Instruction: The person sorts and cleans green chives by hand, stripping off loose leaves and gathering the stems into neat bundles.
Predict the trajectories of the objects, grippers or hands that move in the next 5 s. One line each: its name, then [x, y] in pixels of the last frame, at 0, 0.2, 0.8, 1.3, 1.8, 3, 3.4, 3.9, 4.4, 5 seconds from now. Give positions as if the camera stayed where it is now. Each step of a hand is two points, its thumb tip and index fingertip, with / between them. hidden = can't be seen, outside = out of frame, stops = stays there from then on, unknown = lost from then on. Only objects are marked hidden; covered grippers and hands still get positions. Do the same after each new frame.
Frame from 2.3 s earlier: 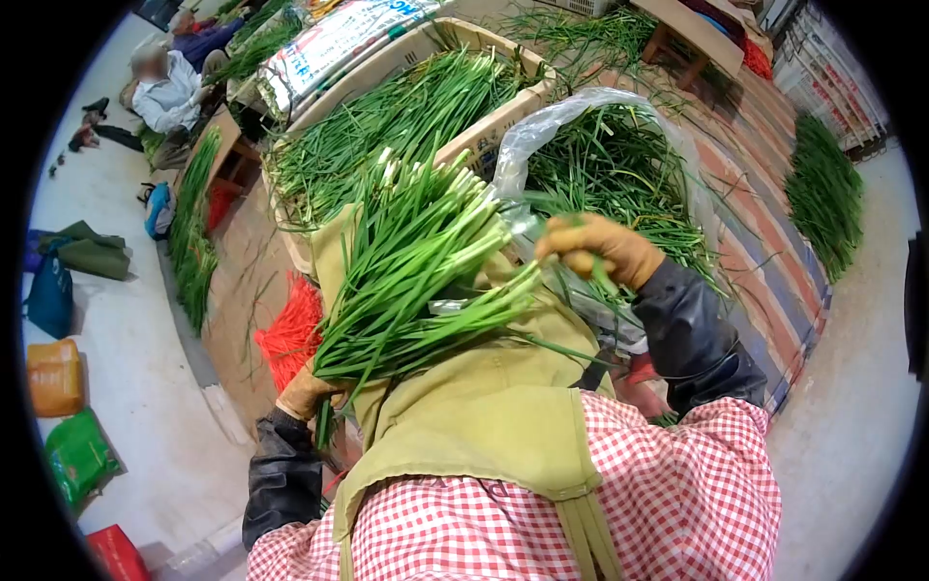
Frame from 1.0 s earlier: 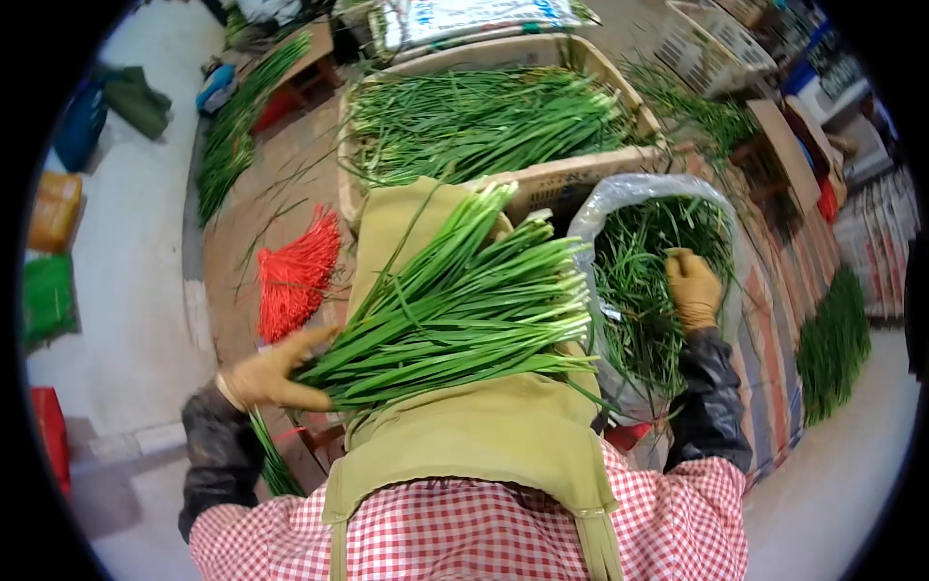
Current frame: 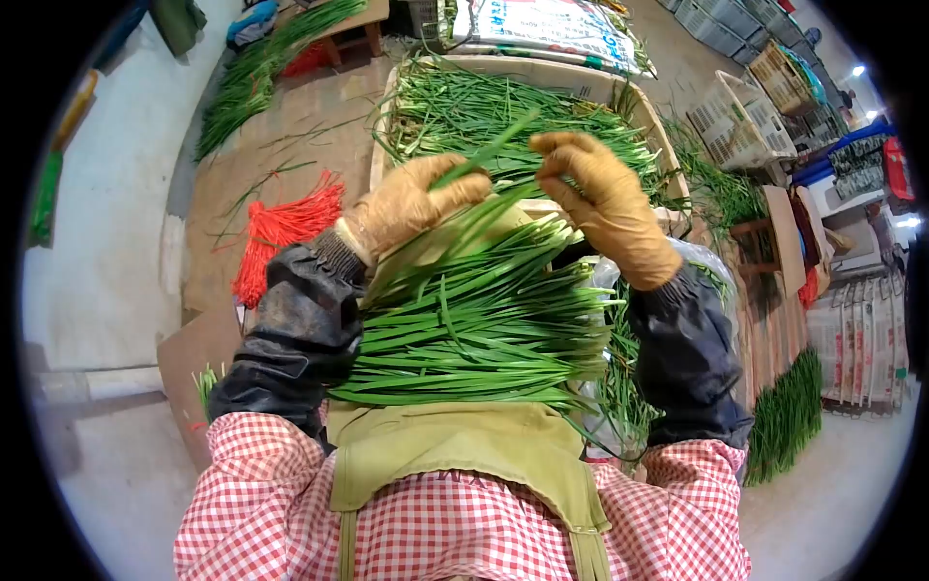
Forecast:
sorted bunch of green chives: [453, 177] [467, 199] [482, 202] [446, 195] [473, 217] [459, 233] [454, 227] [438, 211] [433, 198] [425, 180]
left hand: [486, 188]/[484, 178] [503, 214]/[499, 216] [511, 194]/[527, 195] [469, 182]/[480, 176] [491, 211]/[502, 212] [466, 227]/[484, 219] [470, 232]/[489, 226] [470, 210]/[473, 205] [468, 206]/[481, 189] [461, 175]/[458, 158]
right hand: [541, 183]/[545, 175] [556, 175]/[561, 152] [568, 163]/[565, 167] [605, 243]/[611, 228] [644, 252]/[656, 221] [447, 354]/[450, 344] [638, 227]/[639, 215] [581, 185]/[591, 186] [622, 213]/[611, 189] [579, 271]/[570, 258]

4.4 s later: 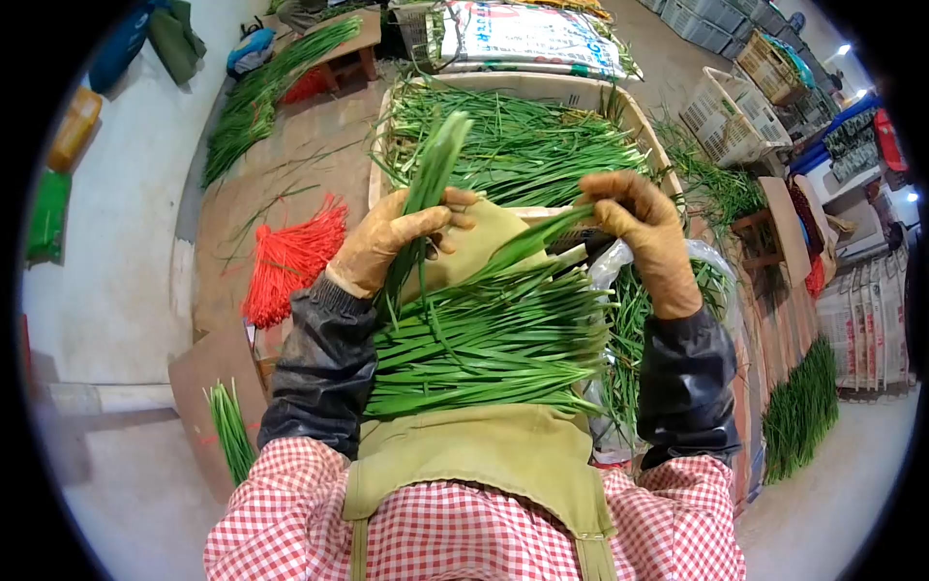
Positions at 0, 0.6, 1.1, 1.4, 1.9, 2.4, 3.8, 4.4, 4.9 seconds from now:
sorted bunch of green chives: [418, 206] [409, 190] [476, 249] [468, 232] [462, 234] [444, 215] [444, 220] [406, 218] [461, 304]
left hand: [449, 210]/[465, 196] [441, 182]/[440, 168] [502, 253]/[510, 246] [485, 248]/[495, 234] [478, 236]/[487, 224] [466, 220]/[474, 215] [469, 223]/[477, 218] [417, 205]/[452, 199] [503, 321]/[519, 310]
right hand: [600, 207]/[588, 184] [571, 271]/[561, 259] [556, 244]/[545, 232] [614, 186]/[603, 192] [537, 221]/[530, 239] [577, 223]/[568, 245] [501, 282]/[497, 233] [689, 326]/[690, 322] [602, 258]/[575, 204]

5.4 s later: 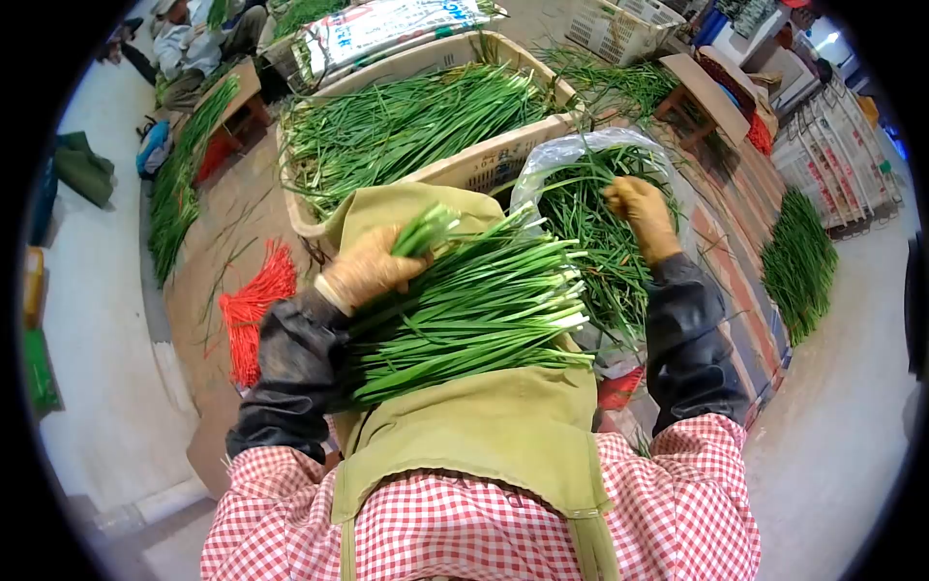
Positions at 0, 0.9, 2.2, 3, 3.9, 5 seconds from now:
sorted bunch of green chives: [399, 254] [386, 214] [384, 199] [421, 220] [453, 182] [441, 202]
left hand: [428, 265]/[431, 252] [428, 196]/[437, 193] [413, 171]/[430, 158] [446, 197]/[462, 191] [509, 167]/[501, 133] [491, 186]/[500, 180]
right hand: [617, 178]/[606, 192] [472, 171]/[467, 178] [488, 169]/[485, 174] [511, 177]/[497, 186] [506, 56]/[487, 56] [524, 141]/[511, 149]

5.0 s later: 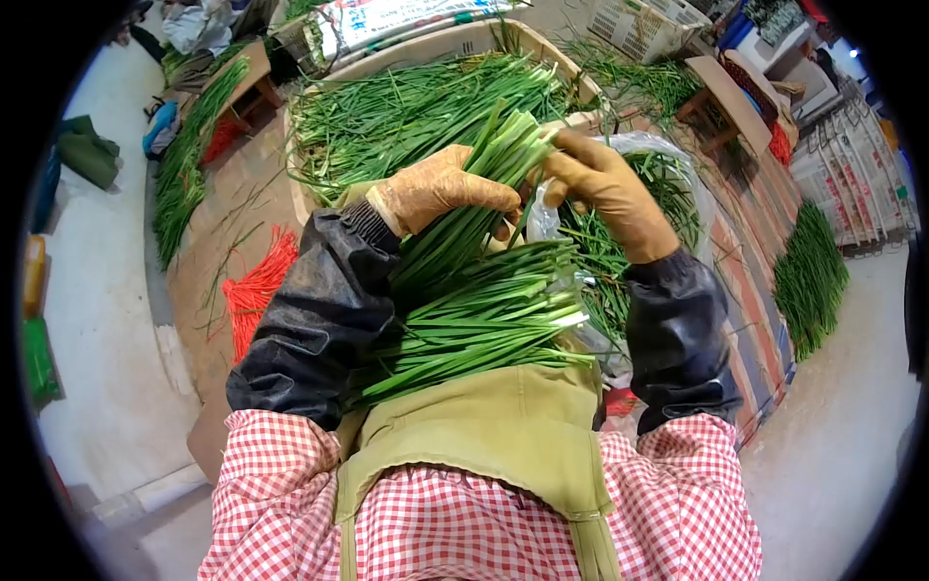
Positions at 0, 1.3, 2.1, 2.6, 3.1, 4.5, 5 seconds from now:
sorted bunch of green chives: [457, 211] [409, 203] [438, 228] [431, 222] [440, 219] [405, 216] [422, 220]
left hand: [515, 199]/[524, 191] [444, 190]/[467, 169] [478, 209]/[506, 180] [470, 205]/[492, 188] [486, 209]/[507, 191] [437, 196]/[458, 182] [457, 204]/[471, 193]
right hand: [553, 149]/[536, 155] [559, 244]/[530, 203] [514, 165]/[508, 175] [615, 232]/[597, 250] [580, 235]/[567, 200] [564, 276]/[559, 262] [571, 260]/[560, 248]

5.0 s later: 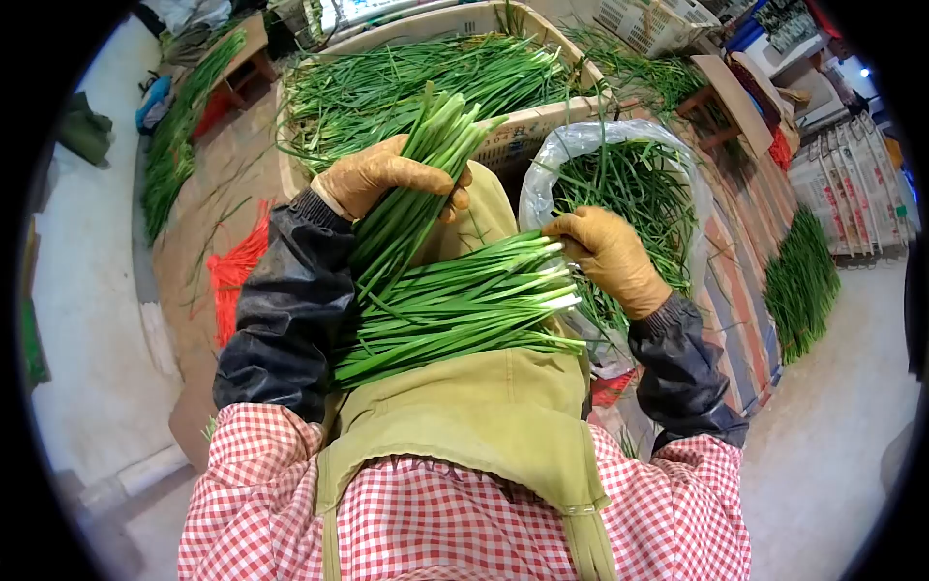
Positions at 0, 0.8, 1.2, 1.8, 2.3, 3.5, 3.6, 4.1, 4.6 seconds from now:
sorted bunch of green chives: [411, 192] [389, 185] [371, 184] [393, 185] [390, 181] [387, 190] [393, 190] [409, 203] [324, 174]
left hand: [448, 176]/[464, 167] [413, 165]/[445, 141] [397, 168]/[442, 142] [412, 168]/[448, 144] [407, 164]/[450, 143] [409, 171]/[447, 140] [416, 170]/[457, 143] [427, 189]/[475, 163] [327, 125]/[380, 90]
right hand: [564, 243]/[554, 230] [534, 219]/[538, 220] [596, 164]/[598, 162] [531, 165]/[525, 173] [615, 183]/[621, 191] [554, 206]/[556, 206] [547, 225]/[540, 224] [499, 163]/[489, 142] [609, 227]/[615, 214]

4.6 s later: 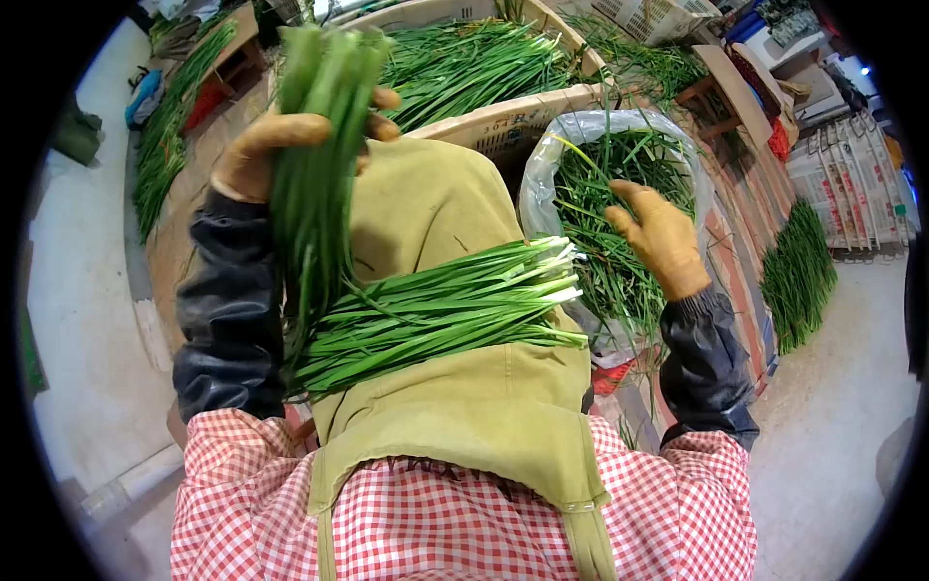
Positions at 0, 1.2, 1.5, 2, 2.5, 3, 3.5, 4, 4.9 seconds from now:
sorted bunch of green chives: [319, 167] [408, 196] [400, 190] [407, 174] [399, 173] [356, 186] [383, 196] [379, 186] [342, 188]
left hand: [322, 113]/[379, 75] [440, 187]/[485, 161] [425, 181]/[471, 155] [420, 161]/[462, 134] [413, 158]/[452, 132] [368, 165]/[429, 99] [410, 175]/[457, 149] [387, 162]/[449, 149] [328, 164]/[400, 140]
right hand: [614, 219]/[620, 206] [508, 152]/[497, 161] [611, 135]/[590, 149] [520, 223]/[517, 240] [634, 171]/[634, 177] [489, 129]/[483, 128] [562, 247]/[562, 242] [588, 239]/[573, 196] [543, 242]/[551, 219]

